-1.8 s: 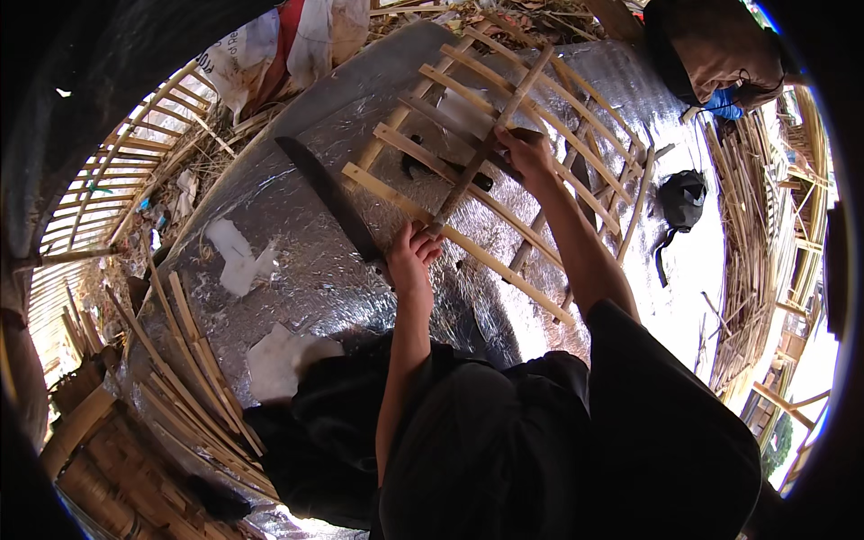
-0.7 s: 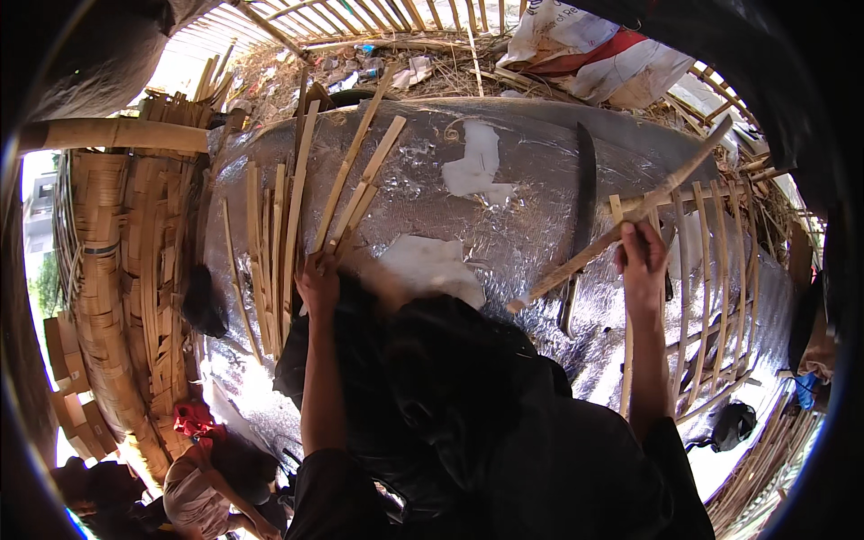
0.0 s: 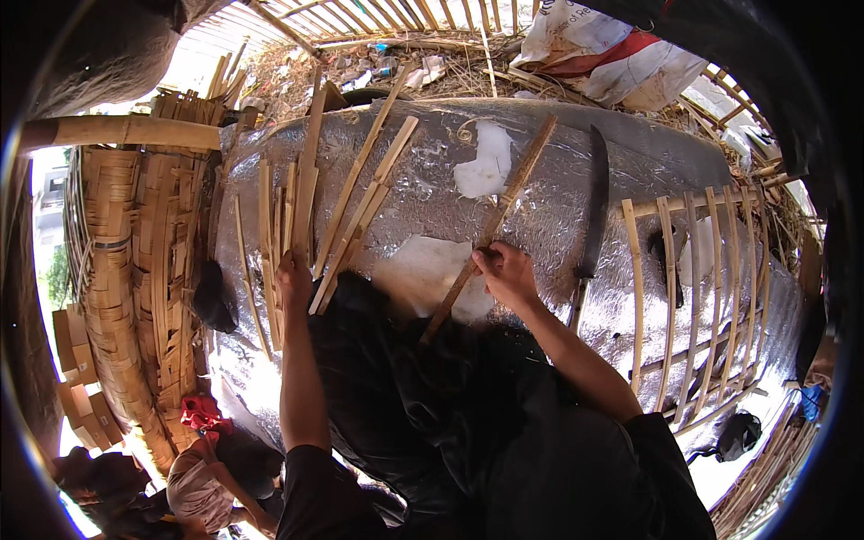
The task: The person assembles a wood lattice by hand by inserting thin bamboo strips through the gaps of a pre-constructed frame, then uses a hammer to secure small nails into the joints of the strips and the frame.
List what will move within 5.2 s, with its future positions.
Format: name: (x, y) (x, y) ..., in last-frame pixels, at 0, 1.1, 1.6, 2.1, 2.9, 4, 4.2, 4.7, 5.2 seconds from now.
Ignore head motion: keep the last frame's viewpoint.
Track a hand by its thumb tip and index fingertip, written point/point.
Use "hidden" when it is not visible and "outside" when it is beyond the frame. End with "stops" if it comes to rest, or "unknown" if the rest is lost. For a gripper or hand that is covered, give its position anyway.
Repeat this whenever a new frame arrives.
wide pale bamboo strip: (305, 182) (706, 287) (705, 285) (705, 289) (705, 284) (707, 276) (704, 279) (705, 274) (709, 282)
left hand: (298, 250)/(298, 252) (620, 303)/(612, 304) (621, 303)/(616, 310) (617, 294)/(617, 299) (620, 300)/(618, 305) (617, 290)/(609, 288) (611, 292)/(605, 291) (613, 287)/(606, 293) (589, 314)/(585, 304)
right hand: (476, 255)/(482, 261) (698, 280)/(691, 286) (700, 282)/(693, 294) (702, 286)/(708, 301) (694, 285)/(706, 291) (691, 282)/(715, 271) (689, 285)/(716, 278) (687, 280)/(714, 272) (694, 285)/(718, 274)

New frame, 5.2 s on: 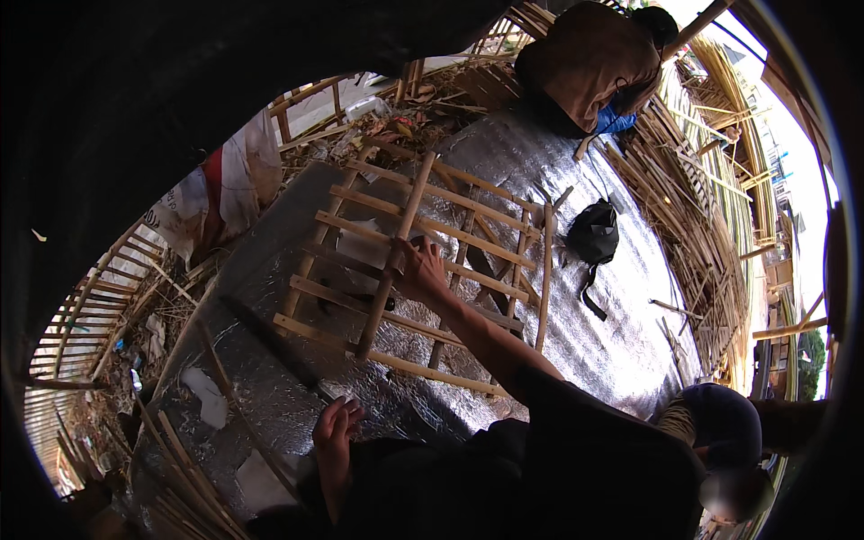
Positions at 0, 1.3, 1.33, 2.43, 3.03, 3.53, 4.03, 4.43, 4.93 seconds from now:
wide pale bamboo strip: (397, 254) (264, 319) (253, 346) (264, 396) stops
long thin bamboo strip: hidden (188, 456) (188, 456) (188, 456) (188, 456) (188, 456) (188, 456) (185, 465) (174, 482)
left hand: (339, 409)/(340, 398) (247, 504)/(240, 505) (238, 517)/(233, 519) outside outside outside (239, 536)/(238, 539) (232, 523)/(235, 527) (226, 526)/(231, 531)
right hand: (390, 274)/(397, 240) (307, 356)/(297, 353) (302, 370)/(291, 366) (299, 409)/(282, 397) (303, 409)/(284, 396) (304, 411)/(284, 397) stops

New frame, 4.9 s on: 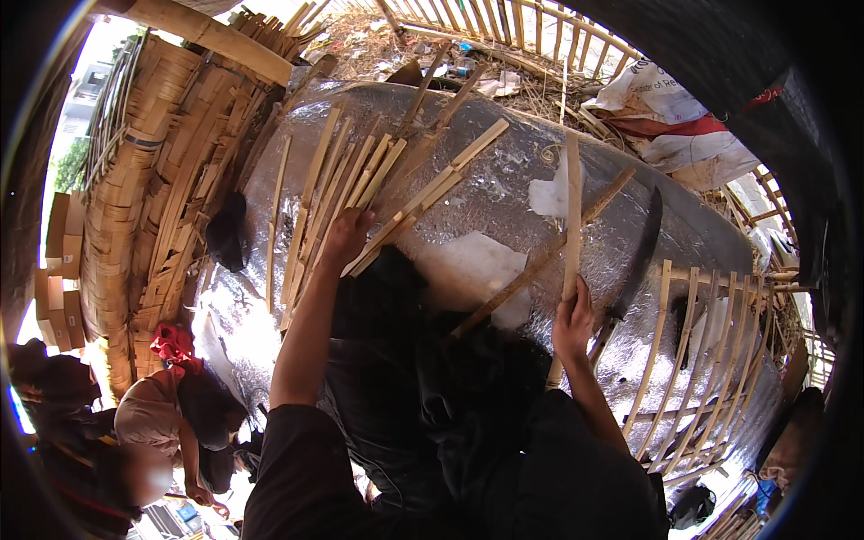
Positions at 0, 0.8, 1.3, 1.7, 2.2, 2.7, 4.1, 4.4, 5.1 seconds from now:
long thin bamboo strip: (423, 148) (429, 169) stops
light tan bamboo strip: (424, 190) (424, 190) (424, 190) (424, 190) (420, 187) (419, 180) (361, 145) (388, 176) (388, 176)
tan bamboo slat: (408, 220) (408, 220) (408, 220) (408, 220) (411, 203) (438, 177) (436, 200) stops
left hand: (371, 216)/(364, 222) (347, 246)/(338, 235) (327, 238)/(327, 230) (378, 240)/(372, 225) (415, 207)/(403, 196) (415, 208)/(402, 196) (368, 123)/(364, 113) (327, 177)/(322, 172) (306, 263)/(299, 264)

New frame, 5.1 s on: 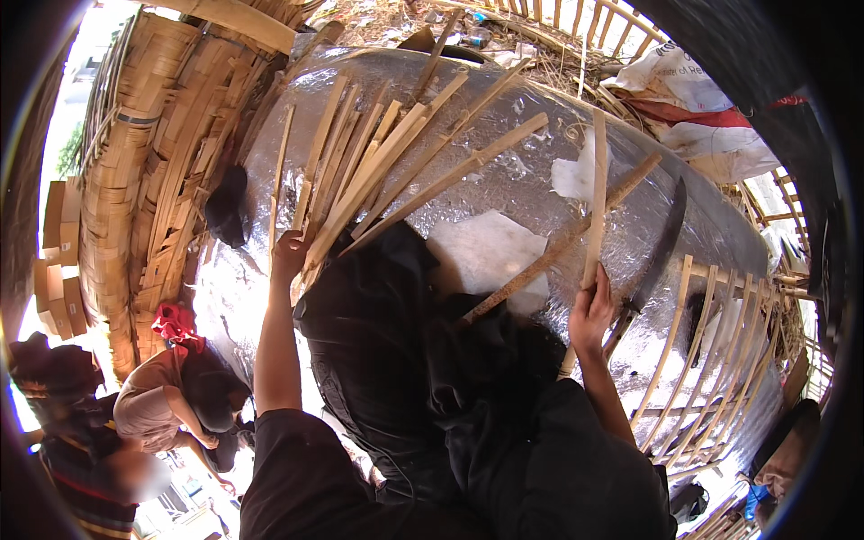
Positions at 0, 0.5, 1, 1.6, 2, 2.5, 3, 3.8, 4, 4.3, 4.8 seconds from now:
brown-backed bamboo strip: (562, 244) (562, 244) (562, 244) (579, 217) (572, 188) (604, 181) (610, 152) (489, 152) (461, 132) (531, 137) (579, 118)
wide pale bamboo strip: (594, 243) (593, 242) (592, 244) (633, 262) (615, 258) (601, 250) (576, 185) (534, 151) (496, 179) (621, 211) (621, 211)
bamboo lattice frame: (715, 358) (715, 358) (715, 358) (715, 358) (715, 358) (715, 358) (715, 358) (691, 370) (690, 368) (706, 364) (688, 282)
left hand: (308, 238)/(301, 239) (292, 238)/(286, 241) (293, 224)/(280, 219) (520, 273)/(514, 266) (510, 258)/(500, 266) (553, 281)/(526, 282) (553, 260)/(536, 269) (470, 250)/(446, 226) (430, 231)/(405, 207) (516, 250)/(491, 249) (494, 256)/(496, 272)
right hand: (585, 290)/(599, 263) (588, 290)/(598, 263) (582, 292)/(593, 265) (615, 285)/(625, 271) (595, 284)/(605, 270) (592, 308)/(599, 301) (531, 285)/(539, 265) (696, 406)/(690, 415) (696, 404)/(690, 416) (716, 415)/(706, 431) (712, 336)/(715, 355)

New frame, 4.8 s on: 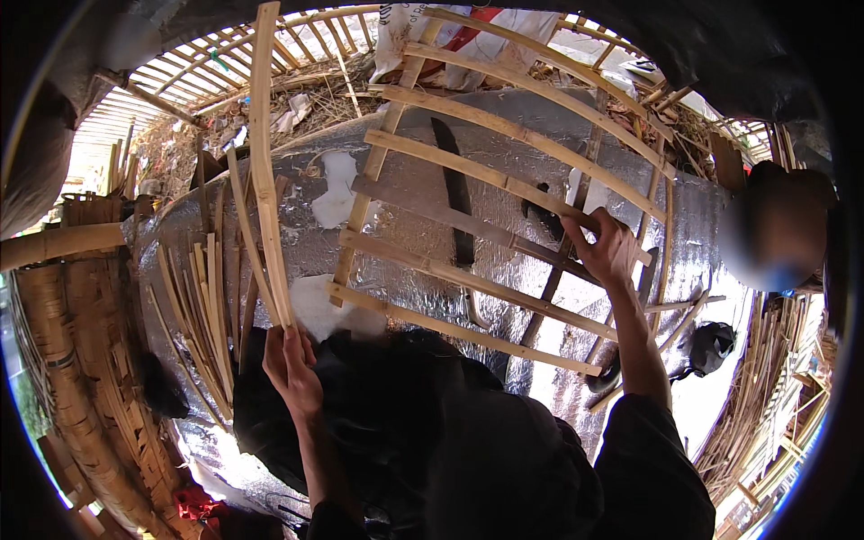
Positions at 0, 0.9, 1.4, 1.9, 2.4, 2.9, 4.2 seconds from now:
brown-backed bamboo strip: (265, 182) (418, 234) (418, 231) (418, 224) (420, 223) (424, 234) (410, 206)
bamboo lattice frame: (506, 196) (474, 201) (471, 210) (457, 205) (457, 215) (461, 221) (463, 198)
dark-bladed machete: (460, 216) (460, 216) (460, 216) (460, 216) (460, 216) (458, 213) (392, 217)
left hand: (281, 327)/(298, 334) (383, 307)/(414, 300) (385, 352)/(411, 336) (411, 350)/(423, 332) (424, 327)/(435, 316) (429, 332)/(435, 323) (440, 297)/(436, 295)
right hand: (570, 219)/(592, 229) (542, 215)/(564, 216) (527, 221)/(550, 213) (516, 214)/(538, 209) (536, 251)/(548, 246) (457, 310)/(473, 294) (537, 235)/(550, 223)

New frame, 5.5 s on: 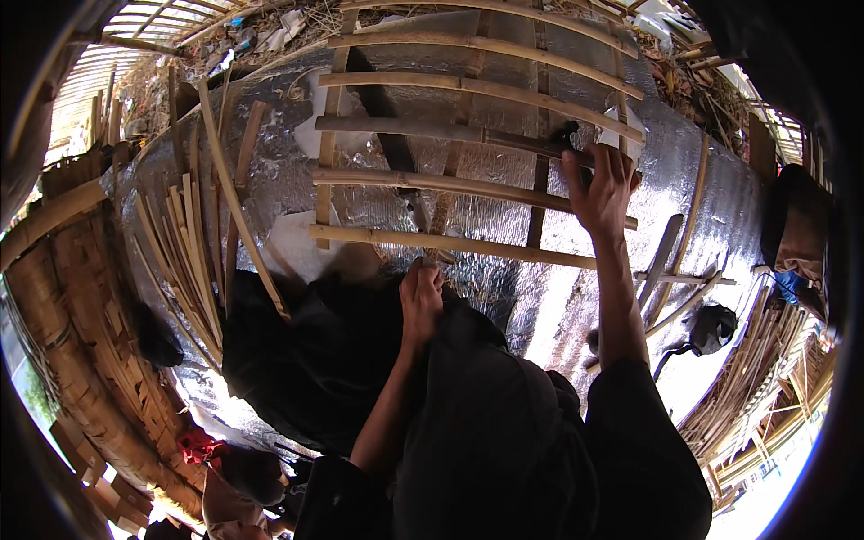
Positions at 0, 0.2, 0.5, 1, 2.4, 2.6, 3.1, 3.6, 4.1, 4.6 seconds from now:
brown-backed bamboo strip: (459, 135) (454, 126) (419, 126) (417, 132) (458, 128) stops
bamboo lattice frame: (479, 124) (481, 122) (498, 134) (494, 139) (499, 137) (497, 139) (504, 146) stops
left hand: (428, 268)/(434, 279) (426, 261)/(432, 275) (433, 257)/(434, 259) (459, 253)/(410, 230) (435, 256)/(411, 251) (435, 255)/(413, 252) (426, 255)/(417, 249) (429, 254)/(418, 248) (432, 250)/(405, 232) (424, 250)/(404, 230)
right hand: (569, 154)/(586, 150) (564, 153)/(580, 156) (584, 176)/(598, 181) (466, 201)/(481, 180) (470, 135)/(494, 118) (463, 160)/(483, 137) (455, 274)/(459, 248) (460, 252)/(455, 232) (444, 235)/(450, 214) (427, 227)/(434, 226)

